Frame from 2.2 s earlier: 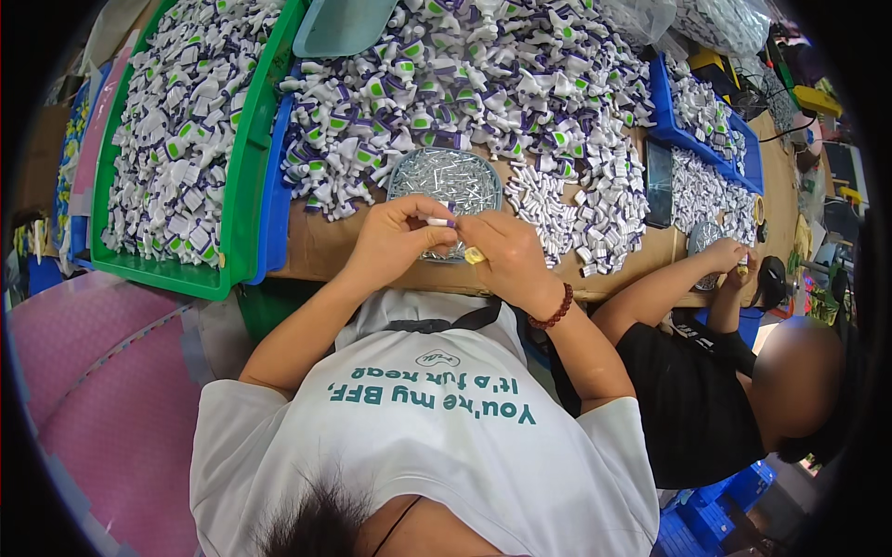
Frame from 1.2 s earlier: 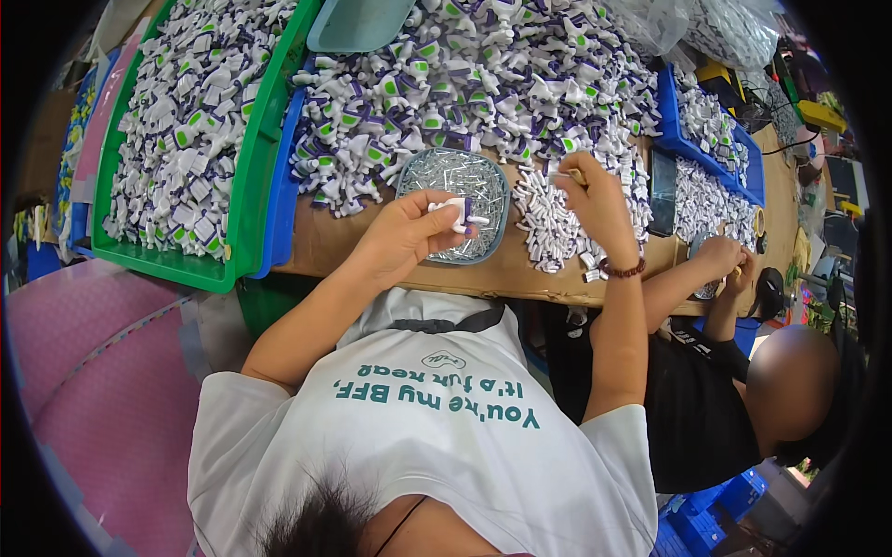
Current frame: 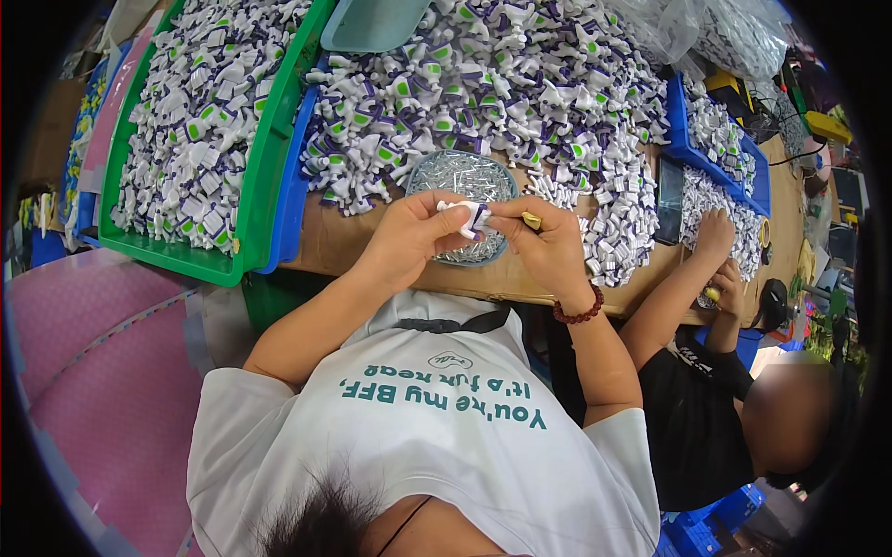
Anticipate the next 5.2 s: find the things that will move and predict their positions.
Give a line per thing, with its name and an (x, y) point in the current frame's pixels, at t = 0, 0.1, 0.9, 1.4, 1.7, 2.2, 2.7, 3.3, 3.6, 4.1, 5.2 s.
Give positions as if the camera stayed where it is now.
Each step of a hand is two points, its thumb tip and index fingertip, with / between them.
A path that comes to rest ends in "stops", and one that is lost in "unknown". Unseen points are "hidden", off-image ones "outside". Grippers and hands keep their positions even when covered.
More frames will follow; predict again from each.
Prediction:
small yellow-tipped hand tool: (531, 220) (529, 217) (485, 241) (468, 255) (454, 254) (451, 228) (517, 199) (474, 216) (476, 215) (476, 216) (529, 216)
white and purple toy figure body: (464, 214) (462, 213) (455, 217) (457, 244) (447, 244) (433, 230) hidden hidden hidden hidden hidden
left hand: (461, 210)/(469, 206) (469, 217)/(472, 208) (451, 198)/(464, 224) (459, 222)/(465, 250) (445, 225)/(456, 251) (423, 204)/(448, 239) (149, 192)/(177, 140) (392, 151)/(389, 130) (402, 143)/(399, 126) (401, 134)/(396, 122) (455, 202)/(464, 191)
right hand: (495, 221)/(492, 210) (496, 220)/(492, 210) (481, 250)/(480, 200) (463, 267)/(459, 215) (450, 264)/(447, 222) (452, 237)/(440, 208) (509, 207)/(498, 198) (482, 224)/(482, 215) (483, 223)/(483, 216) (481, 223)/(483, 214) (490, 211)/(487, 202)

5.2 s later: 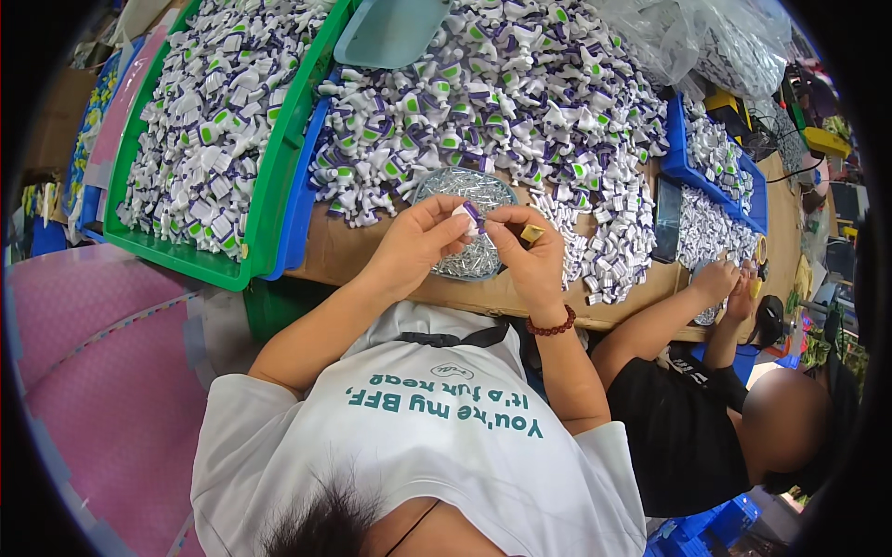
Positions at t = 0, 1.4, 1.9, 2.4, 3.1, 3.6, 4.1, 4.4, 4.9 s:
small yellow-tipped hand tool: (531, 234) (561, 224) (540, 234) (541, 239) (517, 266) (564, 238) (600, 216) (539, 229) (540, 224)
white and purple toy figure body: (468, 217) (459, 217) (474, 227) (477, 229) (469, 236) (470, 237) (465, 234) (460, 224) (462, 224)
small white toy cover piece: hidden hidden hidden hidden hidden hidden (572, 202) (503, 208) (491, 211)
small white plastic toy limb: hidden (551, 209) (497, 225) (492, 230) (483, 250) (491, 250) (488, 245) (482, 234) hidden
left hand: (460, 218)/(468, 208) (463, 224)/(468, 209) (466, 224)/(477, 219) (463, 223)/(477, 228) (464, 232)/(475, 224) (468, 243)/(473, 230) (465, 237)/(471, 227) (457, 225)/(465, 217) (459, 226)/(464, 218)
right hand: (493, 228)/(491, 220) (555, 221)/(553, 211) (498, 234)/(497, 222) (499, 241)/(497, 229) (505, 257)/(493, 246) (614, 222)/(613, 220) (573, 212)/(574, 209) (505, 222)/(496, 199) (498, 220)/(499, 209)

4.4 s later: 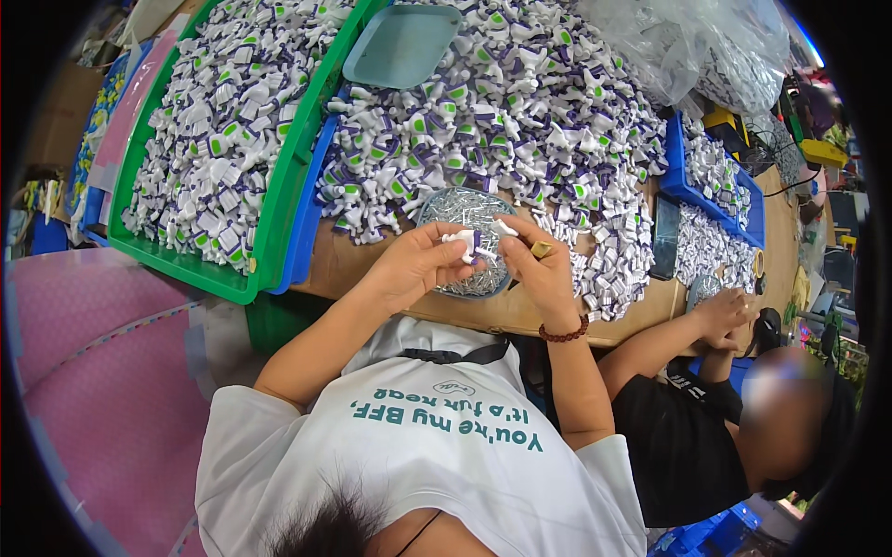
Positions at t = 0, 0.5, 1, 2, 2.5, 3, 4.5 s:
small yellow-tipped hand tool: (541, 249) (542, 244) (534, 254) (481, 278) (467, 288) (498, 244) (523, 255)
white and purple toy figure body: (464, 244) (466, 243) (469, 250) (458, 254) (463, 277) (307, 156) hidden
small white toy cover piece: (506, 228) (495, 231) (486, 249) hidden hidden hidden hidden
left hand: (461, 244)/(469, 237) (463, 245)/(467, 237) (467, 252)/(469, 242) (453, 234)/(470, 259) (460, 262)/(465, 290) (276, 167)/(323, 145) (401, 192)/(407, 167)
right hand: (508, 242)/(500, 220) (501, 241)/(502, 229) (495, 255)/(495, 248) (481, 290)/(477, 239) (465, 298)/(460, 252) (491, 256)/(482, 232) (500, 257)/(494, 250)

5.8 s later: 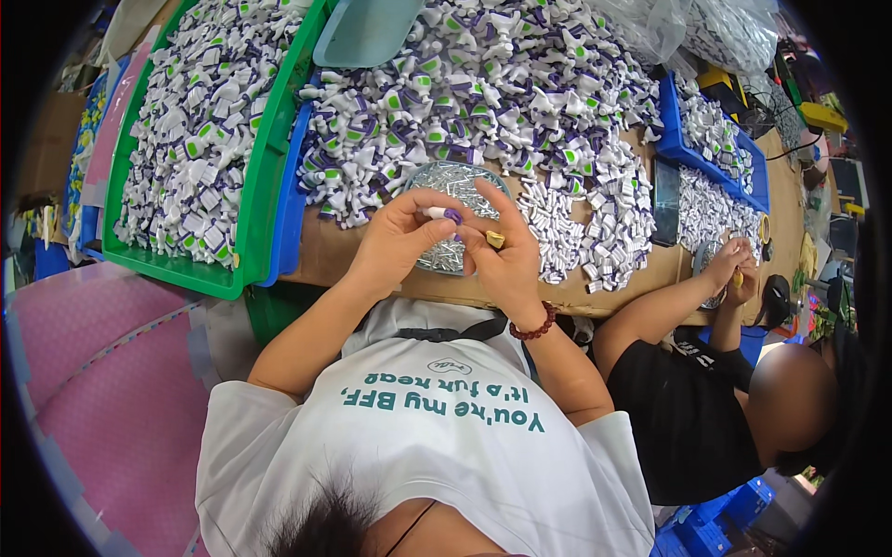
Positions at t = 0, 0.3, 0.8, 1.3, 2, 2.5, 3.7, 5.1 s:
small yellow-tipped hand tool: (495, 240) (501, 226) (526, 193) (522, 207) (525, 228) (530, 221) (499, 260) (539, 222)
white and purple toy figure body: (445, 216) (432, 206) (430, 210) (448, 217) (465, 216) (477, 214) (461, 222) (465, 221)
left hand: (451, 228)/(456, 206) (432, 209)/(440, 193) (427, 212)/(439, 190) (442, 214)/(449, 209) (451, 208)/(460, 215) (465, 209)/(475, 213) (461, 222)/(465, 213) (459, 221)/(468, 216)
right hand: (463, 233)/(478, 187) (469, 230)/(471, 204) (537, 199)/(536, 193) (476, 210)/(479, 204) (495, 226)/(498, 222) (504, 225)/(498, 213) (498, 246)/(482, 225) (498, 224)/(499, 205)

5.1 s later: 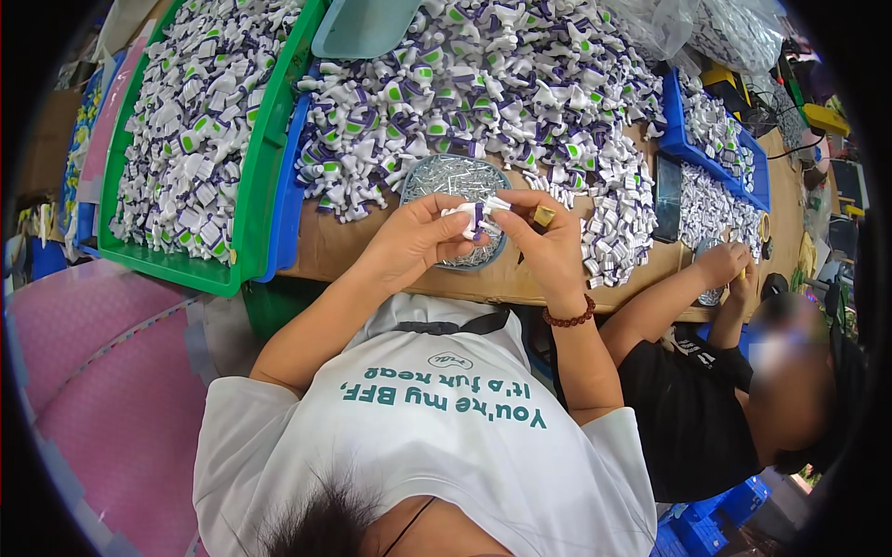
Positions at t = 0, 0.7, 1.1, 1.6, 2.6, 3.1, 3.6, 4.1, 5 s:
small yellow-tipped hand tool: (542, 217) (540, 223) (524, 231) (490, 215) (455, 263) (451, 233) (504, 214) (478, 227) (476, 229)
white and purple toy figure body: (467, 216) (467, 218) (461, 227) (450, 223) (445, 251) (438, 228) hidden hidden hidden
small white toy cover piece: (496, 205) (488, 213) (478, 226) hidden hidden hidden hidden hidden hidden
left hand: (461, 215)/(469, 210) (460, 216)/(466, 212) (464, 234)/(461, 221) (456, 225)/(462, 240) (438, 235)/(451, 267) (428, 211)/(446, 242) (163, 234)/(190, 161) (389, 157)/(384, 136) (391, 153)/(394, 142)
right hand: (501, 219)/(502, 199) (499, 226)/(497, 211) (488, 234)/(487, 223) (483, 231)/(481, 196) (449, 276)/(444, 230) (449, 247)/(441, 217) (498, 228)/(494, 210) (487, 230)/(485, 223) (489, 229)/(483, 224)

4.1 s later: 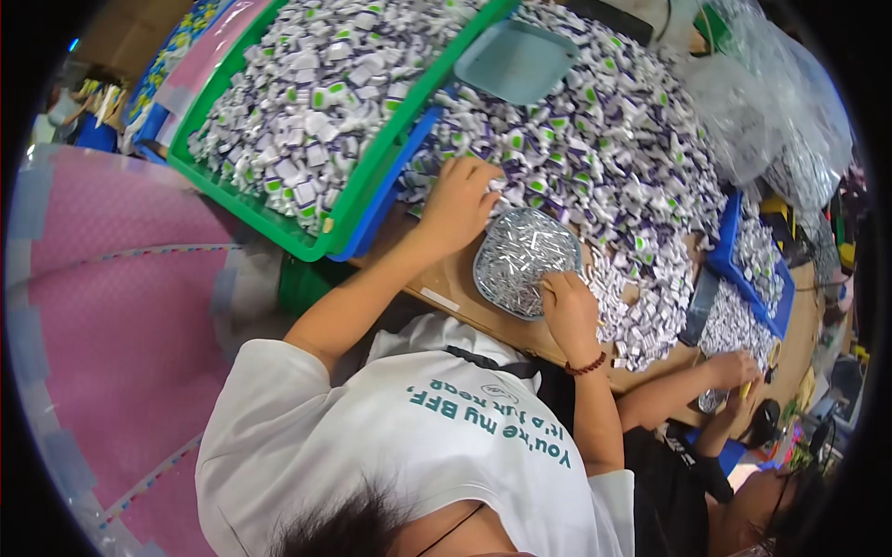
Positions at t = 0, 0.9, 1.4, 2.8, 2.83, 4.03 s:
small yellow-tipped hand tool: (542, 284) (540, 285) (585, 284) (576, 292) (576, 292) (609, 288)
white and purple toy figure body: hidden (512, 196) (519, 236) (534, 252) stops
left hand: (495, 196)/(498, 176) (502, 195)/(507, 185) (521, 236)/(534, 226) (531, 251)/(536, 243) stops
right hand: (548, 289)/(549, 283) (551, 289)/(548, 283) (560, 281)/(560, 274) (555, 280)/(552, 264) (554, 280)/(551, 266) (594, 280)/(594, 274)

